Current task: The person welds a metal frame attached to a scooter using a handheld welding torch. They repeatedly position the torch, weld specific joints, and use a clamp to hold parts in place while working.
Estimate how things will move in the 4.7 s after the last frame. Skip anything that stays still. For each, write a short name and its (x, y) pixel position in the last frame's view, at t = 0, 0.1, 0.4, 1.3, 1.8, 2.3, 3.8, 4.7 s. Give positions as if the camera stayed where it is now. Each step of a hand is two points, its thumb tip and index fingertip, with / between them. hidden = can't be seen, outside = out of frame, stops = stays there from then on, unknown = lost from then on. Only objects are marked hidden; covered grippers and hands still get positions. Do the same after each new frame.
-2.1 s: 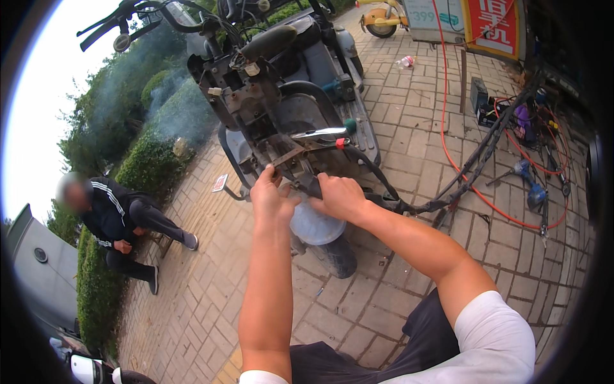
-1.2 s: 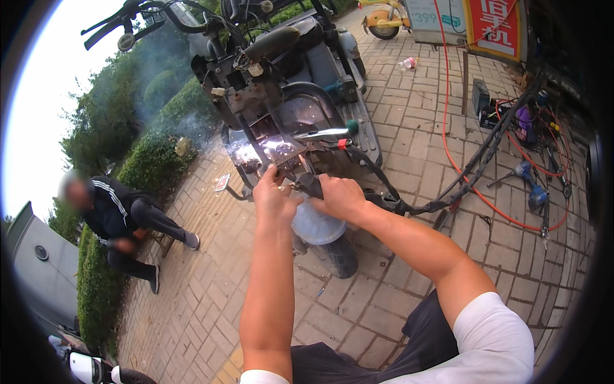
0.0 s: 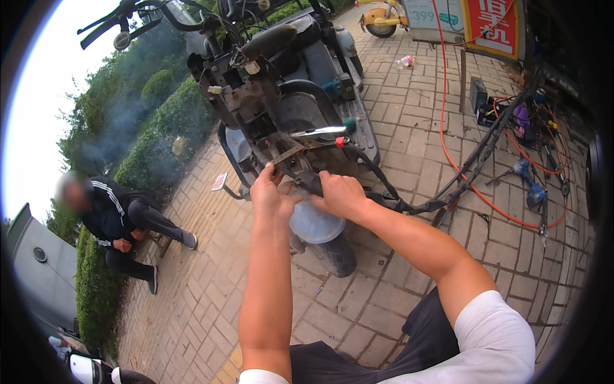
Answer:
black welding torch: (310, 181) (310, 181) (310, 181) (308, 181) (308, 182) (308, 182) (307, 181) (529, 233)
left hand: (269, 161)/(281, 165) (269, 161)/(281, 165) (269, 161)/(280, 164) (269, 161)/(280, 164) (269, 162)/(280, 165) (269, 161)/(279, 165) (267, 160)/(278, 163) (315, 234)/(327, 233)
right hand: (315, 199)/(328, 183) (315, 199)/(328, 184) (314, 198)/(327, 183) (313, 198)/(326, 183) (314, 199)/(328, 184) (314, 198)/(327, 184) (314, 197)/(327, 183) (522, 231)/(521, 238)

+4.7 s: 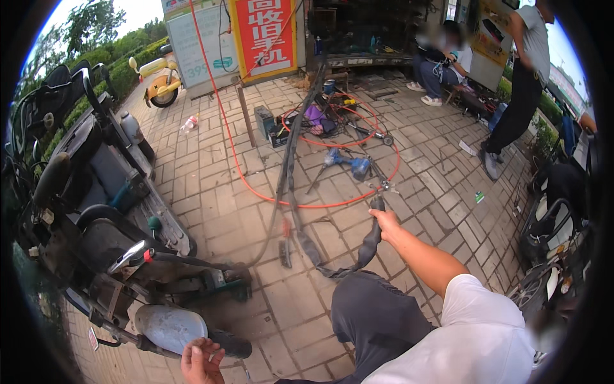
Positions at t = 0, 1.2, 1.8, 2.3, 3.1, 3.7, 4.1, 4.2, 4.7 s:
black welding torch: (378, 205) (396, 176) (453, 32) (506, 79) (428, 87) hidden hidden hidden outside
left hand: (192, 346)/(201, 336) (285, 208)/(303, 222) outside/(423, 3) (454, 95)/(444, 101) (397, 71)/(387, 82) (335, 26)/(329, 45) (308, 41)/(308, 52) (299, 35)/(299, 45) outside
right hand: (369, 209)/(373, 214) (388, 200)/(387, 202) (476, 49)/(464, 57) (494, 60)/(484, 66) unknown

